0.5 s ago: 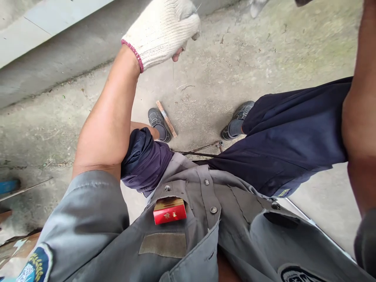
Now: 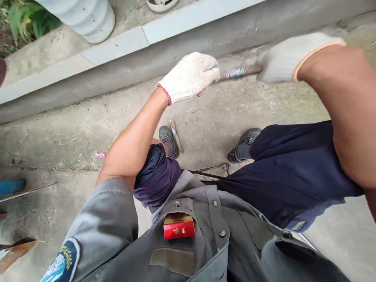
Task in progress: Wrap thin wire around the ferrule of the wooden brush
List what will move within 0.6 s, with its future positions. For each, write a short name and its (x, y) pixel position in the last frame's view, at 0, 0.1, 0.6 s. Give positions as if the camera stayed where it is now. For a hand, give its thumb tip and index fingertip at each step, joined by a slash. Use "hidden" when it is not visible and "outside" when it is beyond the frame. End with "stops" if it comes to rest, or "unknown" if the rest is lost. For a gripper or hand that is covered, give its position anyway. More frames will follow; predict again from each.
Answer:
wooden brush with wire-wrapped ferrule: (234, 74) (223, 102) (231, 33)
thin metal wire: (236, 73) (224, 101) (237, 34)
left hand: (213, 73)/(213, 90) (206, 69)/(205, 85) (206, 82)/(200, 92)
right hand: (258, 79)/(278, 84) (253, 96)/(260, 98) (243, 66)/(250, 68)

